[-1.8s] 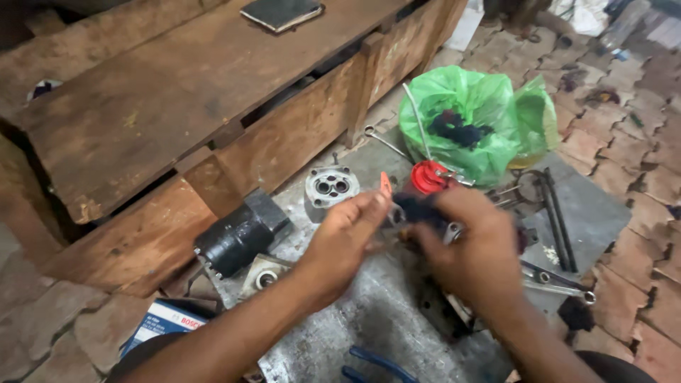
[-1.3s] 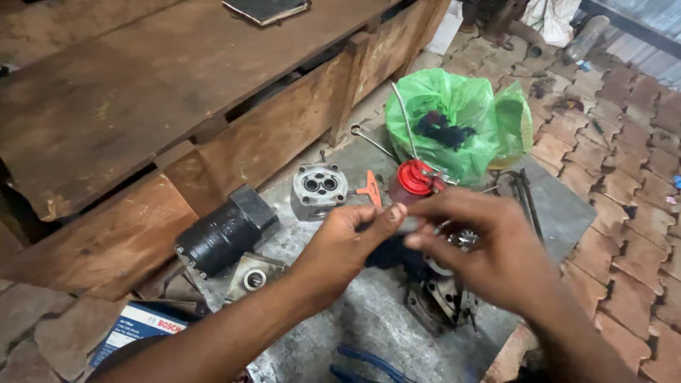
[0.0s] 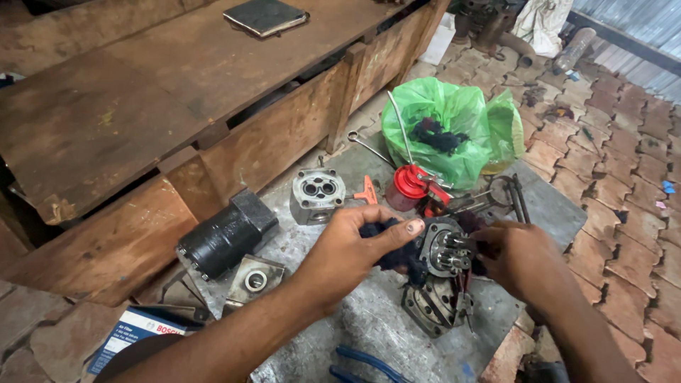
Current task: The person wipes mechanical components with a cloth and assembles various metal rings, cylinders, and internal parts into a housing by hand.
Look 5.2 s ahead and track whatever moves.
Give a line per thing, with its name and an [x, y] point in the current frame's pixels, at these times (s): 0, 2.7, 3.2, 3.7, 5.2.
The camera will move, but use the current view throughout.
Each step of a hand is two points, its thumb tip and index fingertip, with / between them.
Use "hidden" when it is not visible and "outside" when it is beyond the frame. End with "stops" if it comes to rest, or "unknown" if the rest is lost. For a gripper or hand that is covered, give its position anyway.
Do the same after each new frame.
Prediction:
dark navy wiping rag: [396, 247] hidden [393, 208] [413, 328] [413, 328]
grey metal pump housing: [318, 196] [363, 281] [368, 263] [365, 264] [370, 270]
left hand: [414, 227]/[418, 238] [355, 298]/[345, 243] [392, 202]/[400, 192] [344, 304]/[340, 282] [333, 299]/[336, 293]

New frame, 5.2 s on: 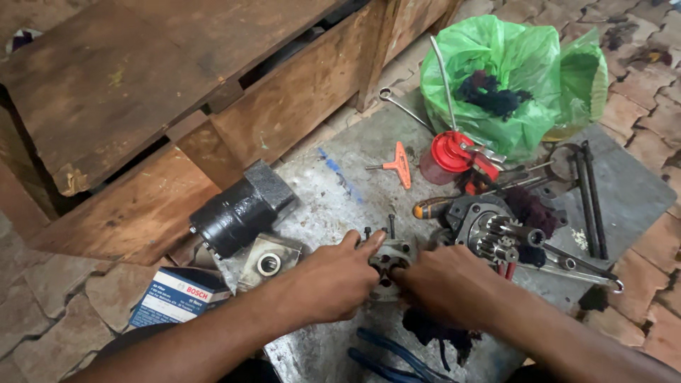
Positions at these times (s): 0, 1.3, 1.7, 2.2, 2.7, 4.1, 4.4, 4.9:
grey metal pump housing: [389, 270] [389, 272] [391, 278] [390, 274] [390, 274] [425, 266] [422, 277] [426, 278]
figure-eight metal bushing block: hidden hidden hidden hidden hidden [420, 271] [416, 281] [423, 286]
left hand: [345, 298]/[350, 290] [368, 306]/[356, 288] [361, 313]/[357, 297] [362, 317]/[350, 294] [368, 310]/[352, 290] [371, 194]/[405, 226] [360, 204]/[392, 217] [363, 206]/[415, 225]
right hand: [413, 295]/[414, 286] [407, 310]/[399, 300] [407, 319]/[408, 299] [408, 313]/[410, 300] [411, 308]/[409, 293] [416, 199]/[410, 216] stops

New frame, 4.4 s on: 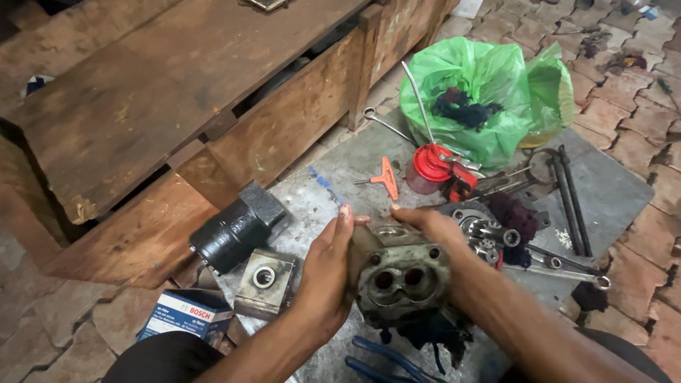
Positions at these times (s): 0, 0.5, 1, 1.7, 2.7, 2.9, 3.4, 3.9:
grey metal pump housing: [400, 274] [403, 274] [411, 259] [398, 258] [384, 262] stops
figure-eight metal bushing block: [399, 280] [405, 284] [413, 260] [394, 257] [382, 263] stops
left hand: [341, 211]/[374, 222] [342, 213]/[393, 228] [386, 268]/[386, 213] [354, 259]/[378, 213] [366, 260]/[362, 217] stops
right hand: [396, 208]/[389, 223] [398, 204]/[390, 222] [433, 190]/[403, 219] [432, 225]/[387, 216] [393, 270]/[385, 223] [389, 272]/[381, 224] [391, 259]/[381, 224] [390, 264]/[382, 219]

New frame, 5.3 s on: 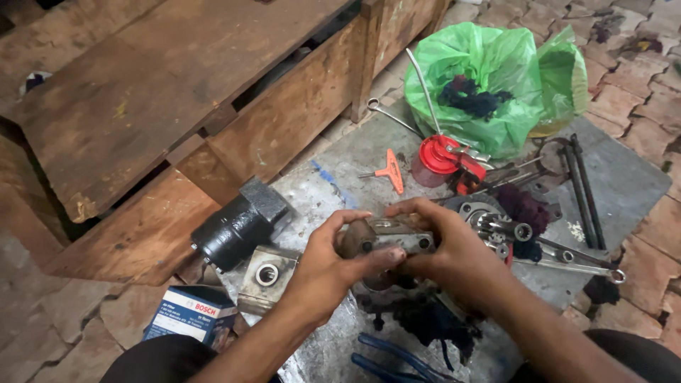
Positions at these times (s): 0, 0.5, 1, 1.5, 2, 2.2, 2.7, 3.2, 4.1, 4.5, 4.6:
grey metal pump housing: [387, 251] [395, 268] [377, 253] [383, 258] [389, 256] [386, 256] [389, 253] [385, 253] [378, 237] [373, 250] [373, 250]
figure-eight metal bushing block: hidden hidden hidden hidden hidden hidden hidden hidden [448, 240] [407, 240] [397, 242]
left hand: [394, 255]/[377, 217] [383, 247]/[379, 219] [389, 241]/[367, 222] [403, 257]/[372, 230] [408, 258]/[376, 223] [406, 258]/[379, 224] [397, 247]/[378, 223] [395, 245]/[381, 227] [366, 209]/[362, 206] [392, 276]/[398, 195] [386, 278]/[397, 194]
right hand: [402, 268]/[386, 217] [402, 275]/[398, 201] [419, 298]/[383, 259] [409, 313]/[403, 298] [403, 312]/[393, 281] [396, 300]/[390, 282] [386, 295]/[394, 278] [381, 289]/[392, 281] [435, 263]/[425, 238] [444, 287]/[411, 237] [441, 289]/[404, 233]

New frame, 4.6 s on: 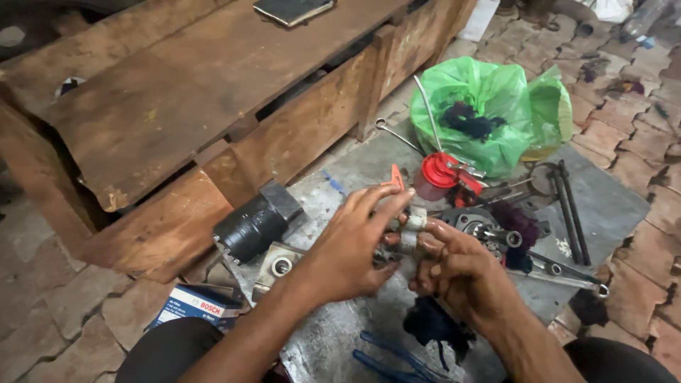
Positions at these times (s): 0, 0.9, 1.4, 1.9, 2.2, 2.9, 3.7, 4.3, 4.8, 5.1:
dark navy wiping rag: [436, 323] [436, 323] [436, 323] [436, 323] [436, 323] [436, 323] [375, 193] [348, 209] [364, 167] [379, 158]
figure-eight metal bushing block: [412, 228] [383, 238] [384, 233] [374, 231] stops
dark navy cloth wad: [518, 260] hidden hidden [510, 259] [546, 227] [526, 231] stops
maroon cloth wad: [517, 221] [517, 221] [511, 221] [505, 220] [548, 210] [530, 196] stops
left hand: [398, 264]/[410, 192] [384, 270]/[394, 213] [378, 266]/[386, 210] [379, 230]/[359, 165] [371, 203]/[348, 157] [369, 181]/[377, 167] [353, 177]/[401, 161] [331, 168]/[351, 187] [356, 160]/[366, 147] [348, 160]/[369, 178]
right hand: [444, 276]/[412, 230] [467, 251]/[459, 208] [539, 247]/[530, 207] [522, 243]/[526, 229] [556, 222]/[565, 216] [460, 308]/[458, 277] [388, 200]/[395, 184] [354, 240]/[342, 227] [363, 213]/[361, 157] [362, 233]/[351, 184]

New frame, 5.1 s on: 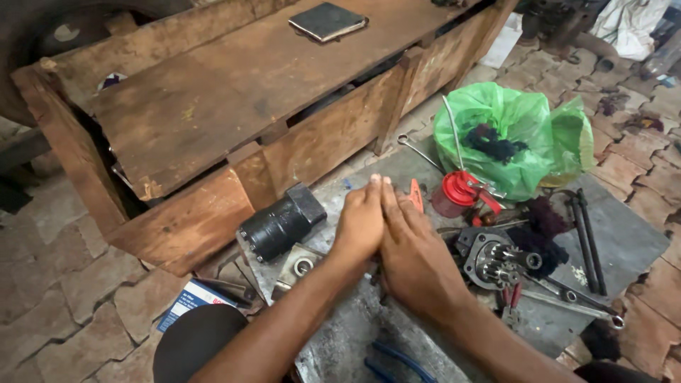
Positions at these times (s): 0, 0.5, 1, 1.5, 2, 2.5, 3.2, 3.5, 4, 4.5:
dark navy wiping rag: [409, 176] [433, 163] [415, 170] [394, 203] [423, 237] [391, 219] [408, 208] [507, 175] [531, 174] [526, 177]
figure-eight metal bushing block: [400, 245] [400, 245] [400, 245] [400, 245] [400, 245] [400, 245] [400, 245] [400, 245] [402, 249] [426, 229]
left hand: [377, 176]/[393, 194] [396, 176]/[433, 180] [383, 167]/[430, 157] [362, 156]/[379, 186] [461, 224]/[449, 205] [396, 188]/[412, 196] [434, 221]/[447, 180] [423, 270]/[442, 205] [394, 285]/[406, 217] [426, 270]/[428, 205]
right hand: [388, 247]/[381, 199] [427, 170]/[419, 151] [423, 185]/[414, 144] [388, 252]/[382, 194] [425, 220]/[386, 199] [381, 246]/[371, 256] [419, 208]/[415, 191] [518, 176]/[517, 152] [549, 192]/[558, 152] [541, 189]/[564, 173]

